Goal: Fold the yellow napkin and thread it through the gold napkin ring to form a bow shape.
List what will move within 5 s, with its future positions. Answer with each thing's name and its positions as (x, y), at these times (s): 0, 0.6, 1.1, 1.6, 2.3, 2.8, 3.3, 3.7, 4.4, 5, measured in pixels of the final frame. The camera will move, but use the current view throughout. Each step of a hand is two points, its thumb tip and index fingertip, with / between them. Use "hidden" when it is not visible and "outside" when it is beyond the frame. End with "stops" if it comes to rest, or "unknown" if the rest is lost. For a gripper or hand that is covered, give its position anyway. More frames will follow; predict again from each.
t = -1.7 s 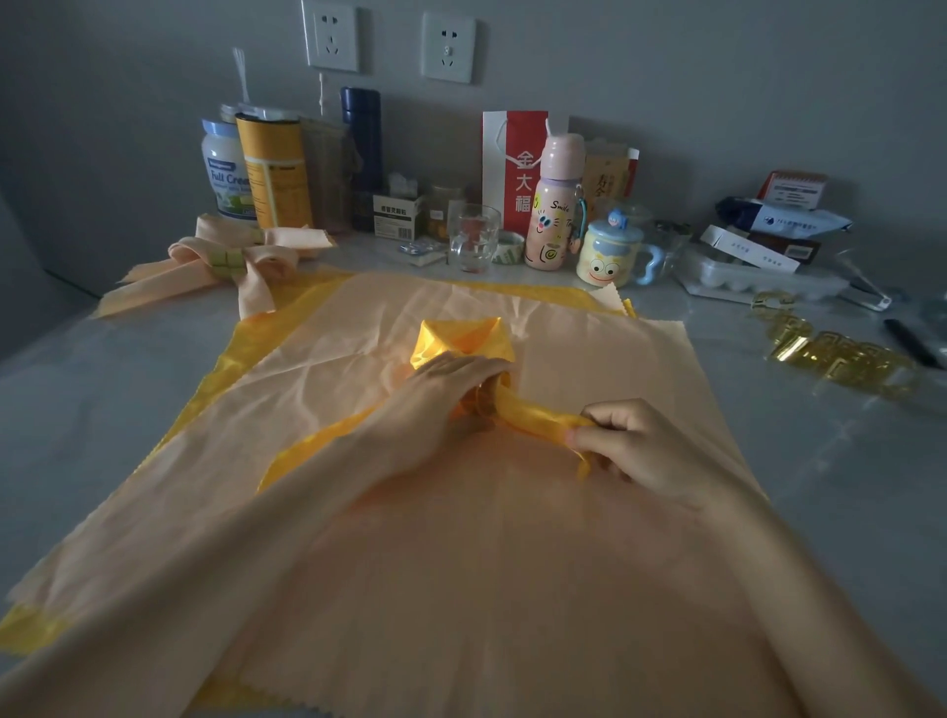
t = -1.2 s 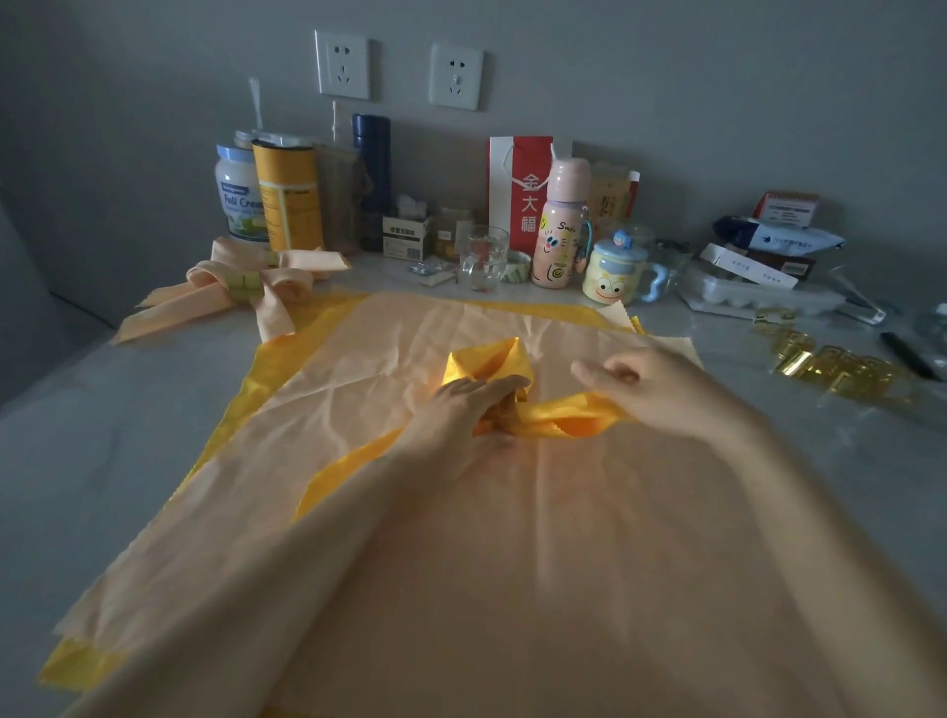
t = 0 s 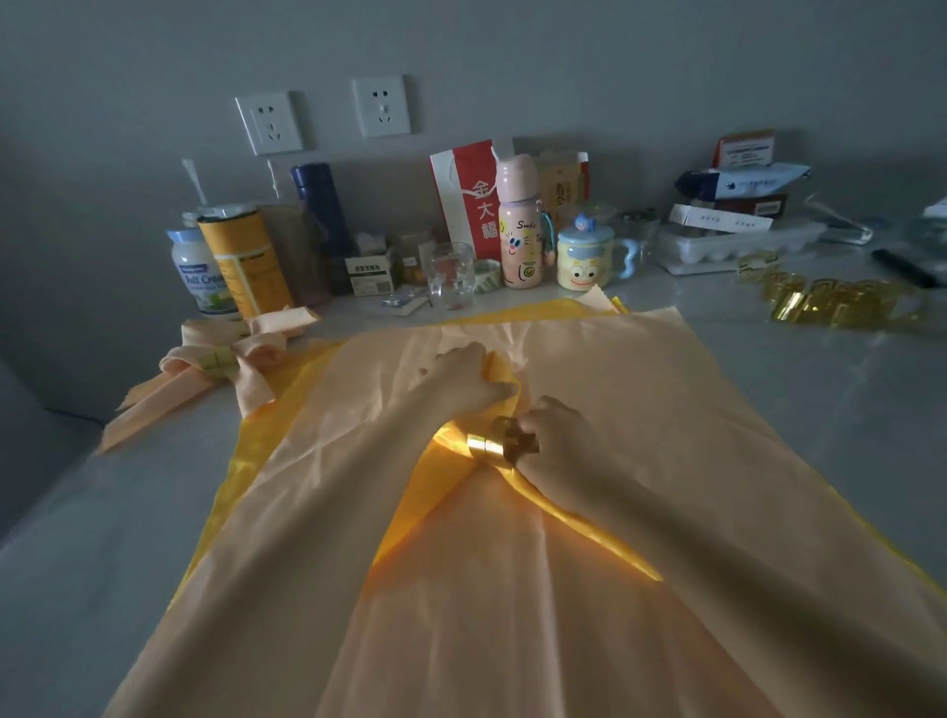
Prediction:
yellow satin napkin: (466, 438) (478, 422) (517, 446) (554, 434) (544, 424) (515, 387) (508, 394) (502, 395) (531, 397) (514, 387)
gold napkin ring: (493, 443) (507, 416) (511, 431) (526, 431) (513, 405) (535, 359) (521, 364) (516, 371) (542, 372) (520, 364)
left hand: (515, 384)/(485, 349) (475, 416)/(497, 410) (511, 465)/(530, 401) (551, 429)/(546, 368) (516, 420)/(528, 351) (493, 346)/(486, 379) (483, 356)/(483, 382) (474, 356)/(473, 386) (496, 369)/(494, 392) (455, 340)/(469, 352)
right hand: (519, 439)/(509, 433) (520, 408)/(523, 437) (525, 422)/(535, 436) (534, 402)/(535, 417) (527, 367)/(523, 428) (560, 337)/(543, 358) (541, 356)/(537, 399) (555, 398)/(555, 403) (597, 342)/(600, 326) (553, 351)/(545, 372)

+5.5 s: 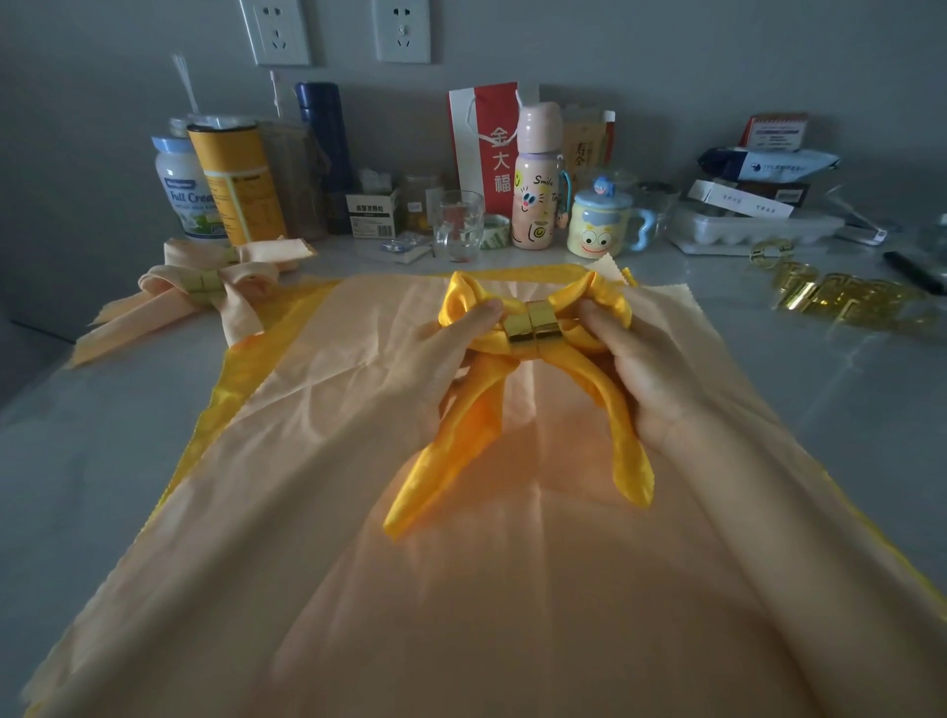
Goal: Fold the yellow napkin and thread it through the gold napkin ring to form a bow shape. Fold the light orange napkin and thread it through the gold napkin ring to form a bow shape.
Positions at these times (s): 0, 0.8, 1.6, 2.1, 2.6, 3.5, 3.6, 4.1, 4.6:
yellow satin napkin: (525, 349) (500, 351) (110, 415) (145, 328) (170, 329) (161, 327) stops
gold napkin ring: (531, 323) (501, 324) (106, 388) (151, 309) (174, 312) (163, 311) stops
light orange napkin: (525, 489) (525, 489) (525, 489) (525, 489) (525, 489) (525, 489) (449, 442) (532, 466) (550, 498)
left hand: (509, 303)/(507, 322) (471, 290)/(469, 317) (49, 356)/(42, 392) (98, 272)/(88, 304) (61, 332)/(83, 352) (455, 442)/(390, 383) (535, 490)/(450, 415) (564, 531)/(507, 469) (403, 430)/(410, 406)
right hand: (578, 297)/(558, 314) (548, 329)/(547, 329) (146, 380)/(174, 378) (169, 293)/(212, 287) (209, 301)/(267, 283) (519, 381)/(529, 344) (535, 397)/(553, 351) (563, 407)/(569, 371) (641, 458)/(592, 415)

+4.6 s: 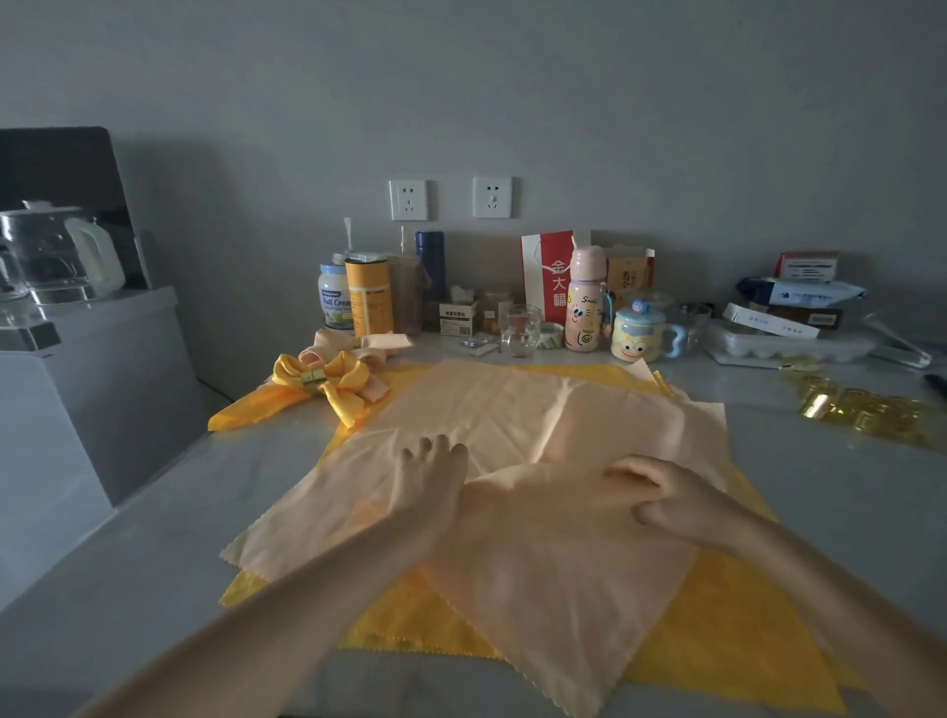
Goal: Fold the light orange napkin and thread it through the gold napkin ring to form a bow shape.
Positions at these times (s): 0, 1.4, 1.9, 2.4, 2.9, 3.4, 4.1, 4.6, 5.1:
light orange napkin: (533, 489) (511, 476) (529, 536) (526, 539) (521, 533) (517, 562) (502, 563) (522, 526) (520, 491)
left hand: (457, 463)/(463, 450) (459, 480)/(454, 499) unknown
right hand: (631, 508)/(594, 472) (627, 489)/(605, 505) (626, 558)/(630, 583) (574, 443)/(589, 460) (597, 411)/(613, 418) (581, 440)/(605, 437) (574, 421)/(595, 436) (602, 422)/(616, 438) (501, 495)/(500, 467)

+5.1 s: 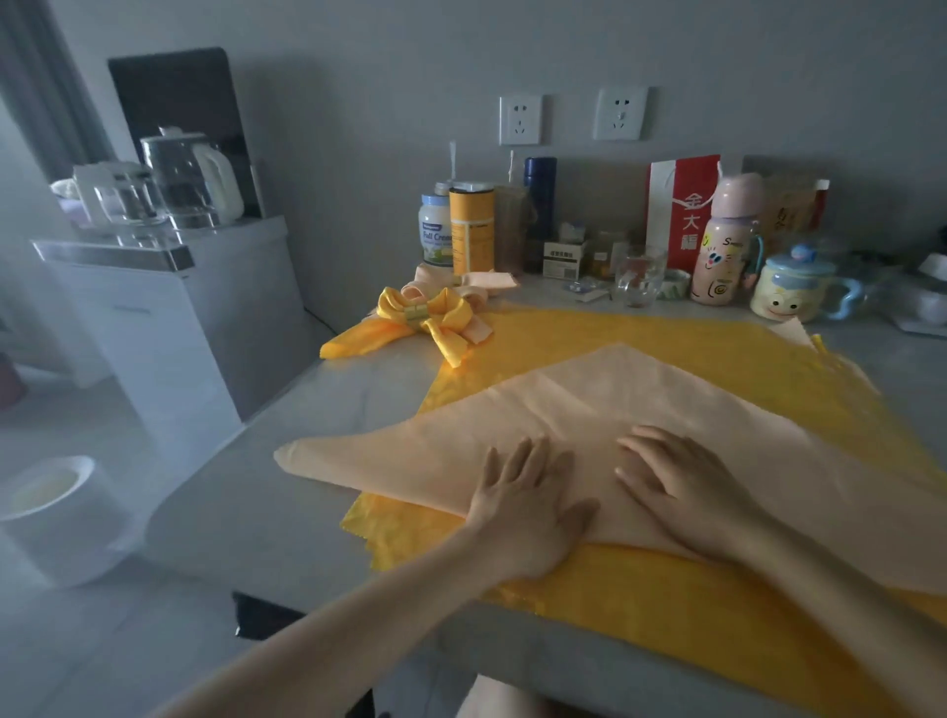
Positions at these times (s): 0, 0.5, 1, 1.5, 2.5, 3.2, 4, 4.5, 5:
light orange napkin: (607, 452) (587, 451) (604, 449) (629, 458) (619, 478) (602, 476) (601, 483) (604, 485) (609, 491)
left hand: (587, 496)/(562, 441) (298, 483)/(258, 453) (598, 485)/(602, 452) (647, 520)/(609, 452) (564, 384)/(545, 378) (562, 353)/(568, 354) (601, 369)/(581, 365) (591, 367)/(586, 357) (608, 354)/(593, 362)
right hand: (616, 463)/(612, 430) (600, 468)/(596, 437) (612, 492)/(601, 461) (788, 531)/(785, 471) (664, 378)/(687, 385) (657, 369)/(655, 372) (611, 377)/(600, 369) (633, 378)/(626, 370) (643, 379)/(629, 379)

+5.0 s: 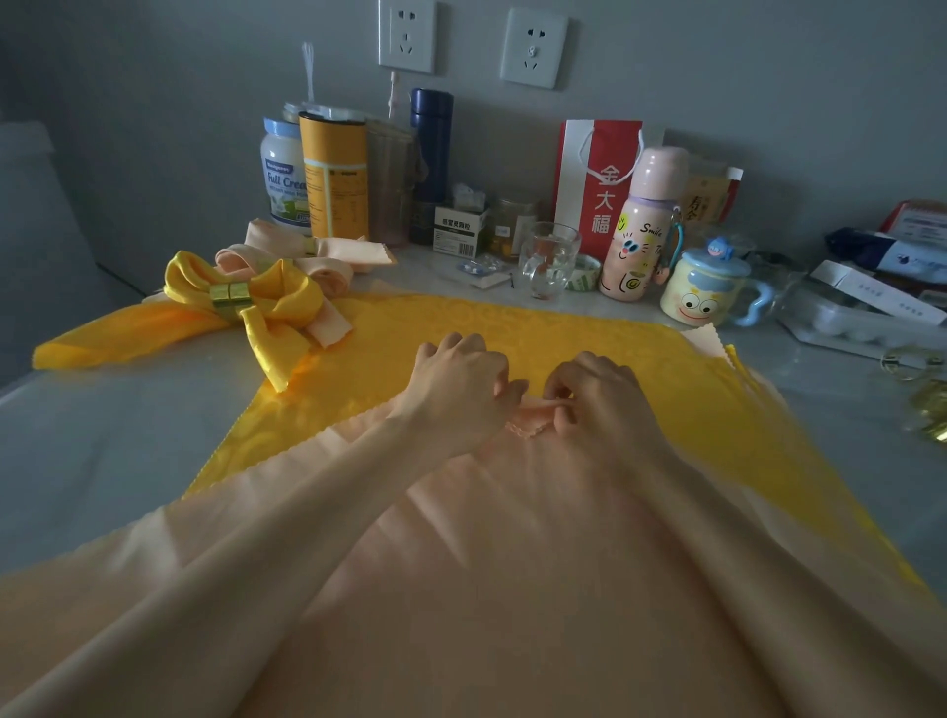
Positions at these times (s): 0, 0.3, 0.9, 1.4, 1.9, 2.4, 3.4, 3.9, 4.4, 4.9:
left hand: (525, 372)/(503, 380) (503, 402)/(494, 404) (512, 415)/(502, 389) (522, 406)/(520, 388) (499, 421)/(491, 426) (500, 421)/(494, 401) (513, 453)/(505, 435) (511, 447)/(493, 443) (498, 443)/(494, 413) (504, 429)/(509, 411)
right hand: (567, 408)/(549, 404) (559, 413)/(537, 417) (538, 415)/(543, 385) (529, 421)/(548, 422) (504, 420)/(489, 409) (545, 415)/(544, 381) (557, 450)/(547, 441) (494, 431)/(501, 399) (616, 426)/(613, 406) (594, 454)/(584, 444)

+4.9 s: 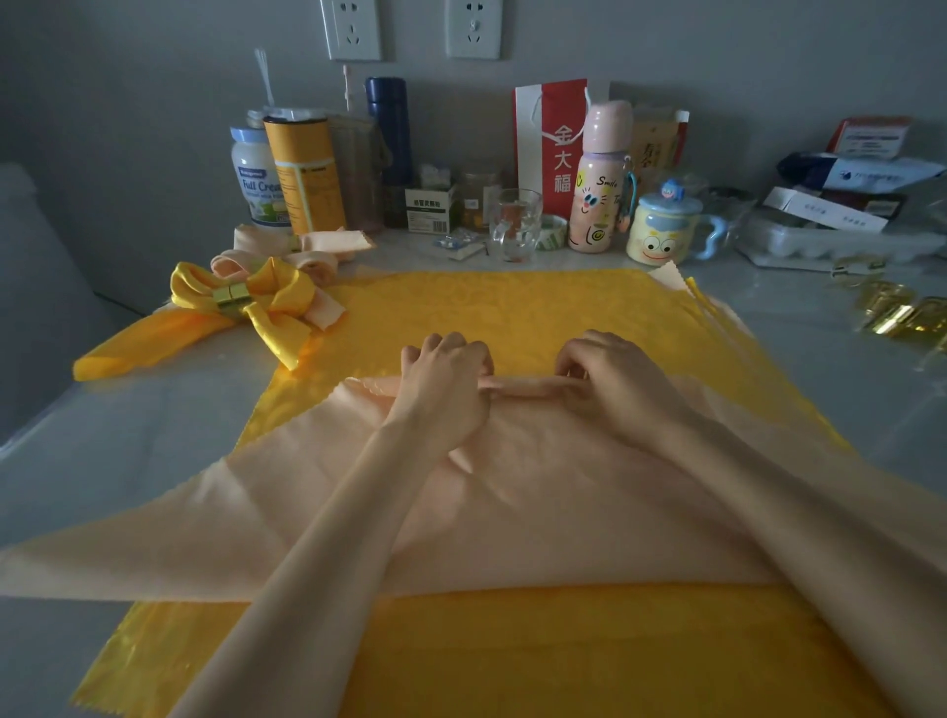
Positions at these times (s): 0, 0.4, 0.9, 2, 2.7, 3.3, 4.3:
left hand: (488, 373)/(491, 358) (493, 397)/(495, 396) (483, 387)/(489, 375) (495, 411)/(492, 397) (501, 399)/(482, 405) (506, 444)/(480, 443) (476, 427)/(478, 412)
right hand: (567, 383)/(558, 377) (551, 402)/(555, 407) (552, 392)/(542, 382) (540, 393)/(529, 396) (598, 438)/(582, 431) (537, 442)/(520, 444) (616, 435)/(593, 423)

